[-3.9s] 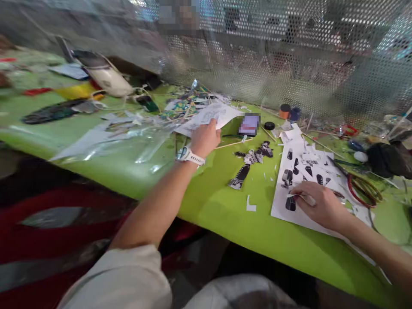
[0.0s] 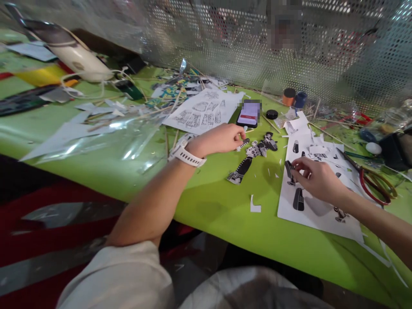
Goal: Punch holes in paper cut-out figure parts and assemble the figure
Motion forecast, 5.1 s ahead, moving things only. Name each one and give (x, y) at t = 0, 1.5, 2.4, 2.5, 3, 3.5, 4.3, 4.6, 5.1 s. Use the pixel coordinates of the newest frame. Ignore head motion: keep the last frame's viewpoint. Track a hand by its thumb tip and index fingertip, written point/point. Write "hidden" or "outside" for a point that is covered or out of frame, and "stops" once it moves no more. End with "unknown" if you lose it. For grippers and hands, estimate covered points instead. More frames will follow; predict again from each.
paper figure torso with leg: (246, 163) (244, 167) (247, 171) (250, 173) stops
black paper limb with gray tip: (243, 143) hidden hidden (252, 149) hidden hidden (250, 150) (267, 153) (278, 174)
black striped paper limb piece: hidden hidden (277, 142) (281, 142) (283, 149) (274, 152) (280, 133) (287, 147) (296, 158)
left hand: (242, 143)/(245, 142) (243, 154)/(242, 149) (255, 142)/(257, 143) (256, 140)/(260, 140) (254, 148)/(265, 153) (245, 150)/(261, 154) (250, 143)/(256, 141) (267, 152)/(266, 147) (283, 170)/(283, 162)
right hand: (292, 171)/(290, 168) (276, 144)/(277, 139) (279, 140)/(277, 138) (281, 140)/(279, 136) (283, 147)/(283, 145) (273, 146)/(269, 146) (277, 135)/(278, 133) (287, 148)/(291, 142) (293, 160)/(301, 154)

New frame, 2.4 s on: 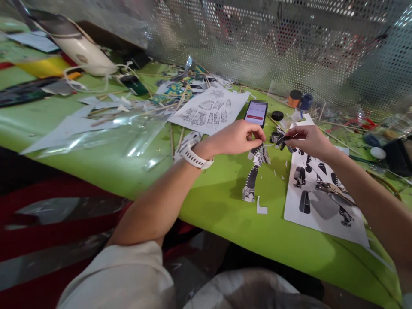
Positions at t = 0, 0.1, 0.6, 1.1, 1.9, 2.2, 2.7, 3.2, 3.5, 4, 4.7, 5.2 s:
black paper limb with gray tip: hidden (258, 150) hidden hidden (254, 151) (273, 154) (285, 176) (272, 164) (251, 154) (256, 155) stops
black striped paper limb piece: (283, 143) (287, 144) (288, 150) (278, 153) (286, 135) (294, 149) (303, 160) (301, 163) (304, 170) (295, 187) (289, 178) (274, 151)
metal hole punch pliers: (330, 189) (330, 189) (330, 189) (330, 189) (330, 189) (330, 189) (330, 189) (330, 189) (330, 189) (330, 189) (331, 190) (335, 180)
left hand: (261, 143)/(263, 144) (262, 141)/(266, 141) (260, 149)/(270, 155) (250, 150)/(265, 155) (255, 144)/(261, 142) (274, 153)/(272, 149) (289, 172)/(290, 164) (278, 160)/(278, 158) (257, 148)/(255, 149) (297, 190)/(299, 177) (290, 177)/(287, 173) (279, 156)/(283, 155)
right hand: (284, 142)/(283, 140) (286, 141)/(284, 138) (288, 149)/(288, 147) (278, 148)/(273, 147) (283, 136)/(284, 135) (294, 151)/(298, 144) (300, 162)/(307, 157) (301, 165)/(306, 159) (301, 172)/(308, 164) (296, 191)/(306, 182) (327, 184)/(330, 182) (334, 188)/(334, 188)

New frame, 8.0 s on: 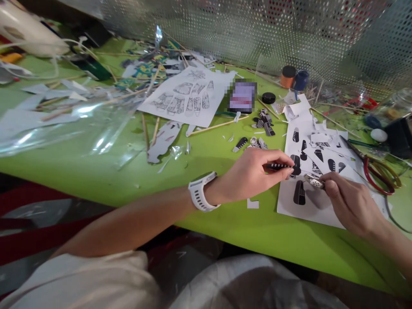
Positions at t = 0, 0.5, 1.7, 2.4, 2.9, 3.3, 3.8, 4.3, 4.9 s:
black striped paper limb piece: (280, 167) (287, 175) (285, 172) (296, 182) (285, 178) (284, 181) (291, 189) (293, 193) (293, 196)
metal hole punch pliers: (315, 181) (318, 186) (320, 184) (322, 183) (320, 187) (319, 191) (318, 196) (322, 200) (324, 200)
left hand: (292, 172)/(295, 171) (295, 181)/(298, 184) (294, 177)/(298, 176) (305, 187)/(301, 181) (304, 192)/(299, 181) (299, 191)/(301, 186) (299, 196)/(308, 194) (298, 200)/(310, 197) (299, 201)/(312, 201)
right hand: (324, 183)/(318, 188) (320, 189)/(324, 188) (318, 189)/(327, 184) (320, 185)/(331, 180) (313, 191)/(323, 185) unknown

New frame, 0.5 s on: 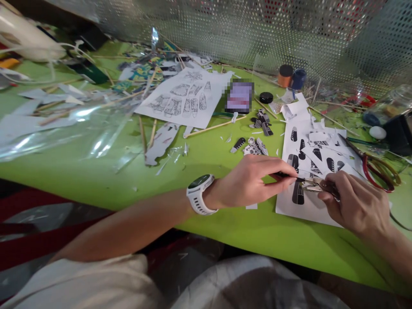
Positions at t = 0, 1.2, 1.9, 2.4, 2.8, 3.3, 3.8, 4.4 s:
black striped paper limb piece: (285, 175) (283, 172) (295, 182) (283, 178) (282, 181) (289, 189) (291, 193) (291, 196)
metal hole punch pliers: (317, 185) (319, 183) (321, 183) (319, 186) (318, 190) (317, 195) (321, 199) (323, 199)
left hand: (293, 180)/(297, 183) (292, 177)/(296, 176) (303, 187)/(299, 181) (302, 191)/(297, 181) (298, 191)/(300, 185) (298, 196)/(307, 193) (297, 199)/(308, 197) (297, 201)/(311, 200)
right hand: (319, 188)/(323, 187) (317, 189)/(326, 183) (319, 184)/(329, 179) (312, 190)/(322, 184) unknown

